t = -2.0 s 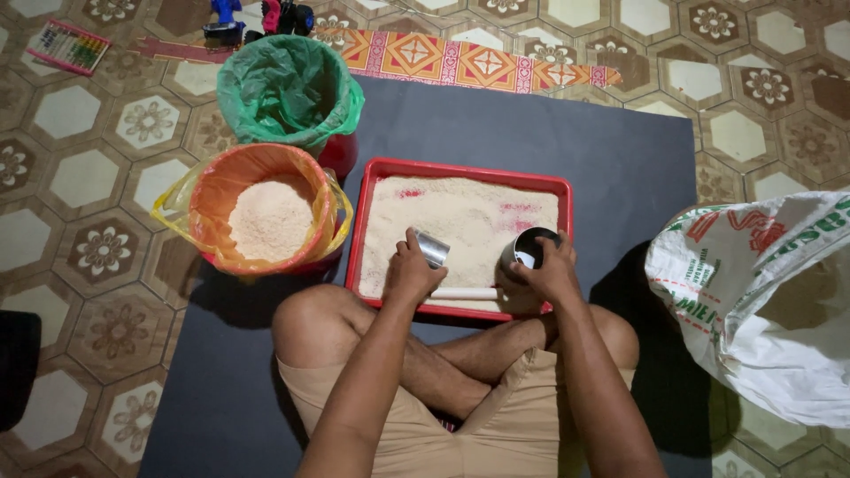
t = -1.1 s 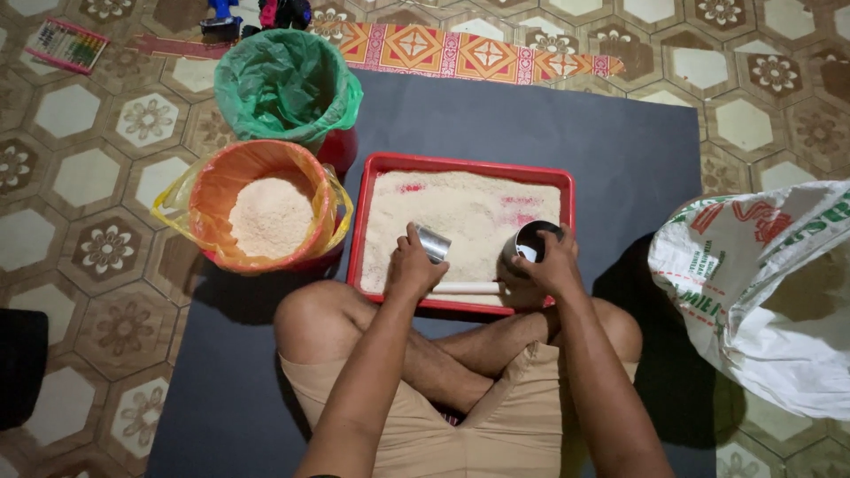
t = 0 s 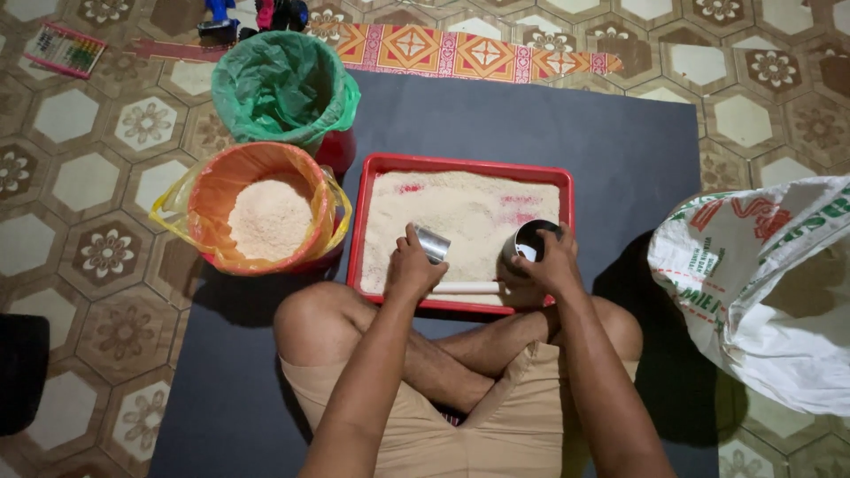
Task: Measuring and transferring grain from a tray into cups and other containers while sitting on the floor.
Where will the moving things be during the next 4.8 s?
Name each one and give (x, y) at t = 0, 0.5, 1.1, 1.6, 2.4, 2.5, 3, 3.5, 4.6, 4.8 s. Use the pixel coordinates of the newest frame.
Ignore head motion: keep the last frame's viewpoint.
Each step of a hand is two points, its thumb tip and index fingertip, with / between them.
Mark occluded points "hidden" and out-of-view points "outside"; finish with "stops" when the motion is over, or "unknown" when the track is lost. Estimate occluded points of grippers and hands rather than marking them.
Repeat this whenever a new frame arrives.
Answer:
small metal measuring cup: (433, 244) (432, 245) (433, 244) (434, 245) (434, 247) (434, 247) (441, 251) (439, 246) (468, 268) (470, 265)
large metal cup: (531, 248) (531, 248) (531, 248) (531, 248) (534, 249) (534, 249) (491, 242) (533, 218) (500, 226) (500, 226)
left hand: (446, 268)/(408, 228) (445, 268)/(407, 228) (446, 268)/(408, 227) (446, 268)/(409, 228) (447, 270)/(409, 231) (446, 270)/(409, 231) (457, 271)/(418, 236) (451, 253)/(422, 243) (480, 303)/(464, 244) (489, 303)/(480, 259)
right hand: (513, 260)/(539, 233) (512, 261)/(539, 233) (512, 261)/(538, 233) (512, 263)/(539, 234) (513, 265)/(552, 218) (512, 265)/(550, 219) (475, 270)/(495, 213) (514, 237)/(539, 189) (480, 255)/(489, 255) (484, 251)/(494, 252)

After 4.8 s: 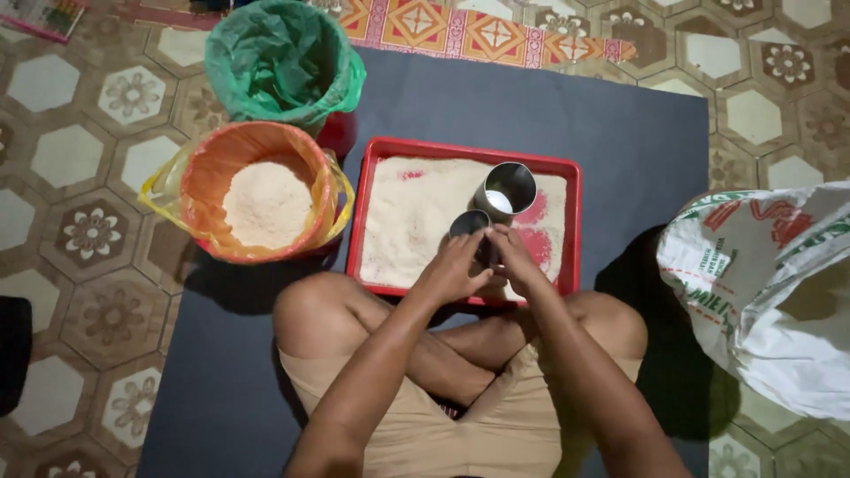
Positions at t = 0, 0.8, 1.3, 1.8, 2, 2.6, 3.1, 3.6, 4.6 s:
small metal measuring cup: (473, 236) (522, 245) (460, 247) (476, 247) (504, 240) (543, 180) (554, 211) (526, 243) (534, 242)
white leveling stick: (470, 269) (470, 269) (470, 269) (470, 269) (470, 269) (471, 292) (450, 233) (423, 180) (439, 218)
left hand: (491, 275)/(484, 232) (424, 227)/(388, 225) (454, 226)/(435, 234) (462, 235)/(465, 228) (453, 240)/(452, 235) (477, 301)/(467, 298) (445, 247)/(437, 240) (410, 195)/(410, 188) (408, 242)/(390, 245)
right hand: (488, 223)/(496, 223) (503, 251)/(538, 235) (442, 260)/(469, 230) (469, 248)/(486, 242) (507, 243)/(533, 234) (523, 203)/(549, 160) (529, 231)/(571, 190) (511, 254)/(547, 228) (519, 252)/(551, 229)

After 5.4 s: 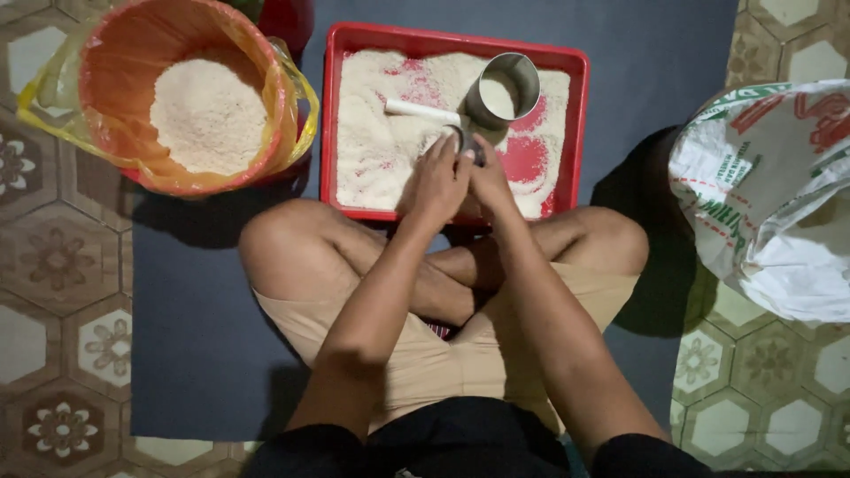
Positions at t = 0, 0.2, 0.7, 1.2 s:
small metal measuring cup: (466, 146) (478, 146) (564, 77) (552, 135)
left hand: (468, 154)/(454, 137) (466, 150)/(464, 129) (433, 147)/(433, 142) (436, 148)/(434, 144)
right hand: (457, 150)/(474, 132) (486, 146)/(500, 135) (538, 117)/(574, 51) (550, 133)/(572, 130)

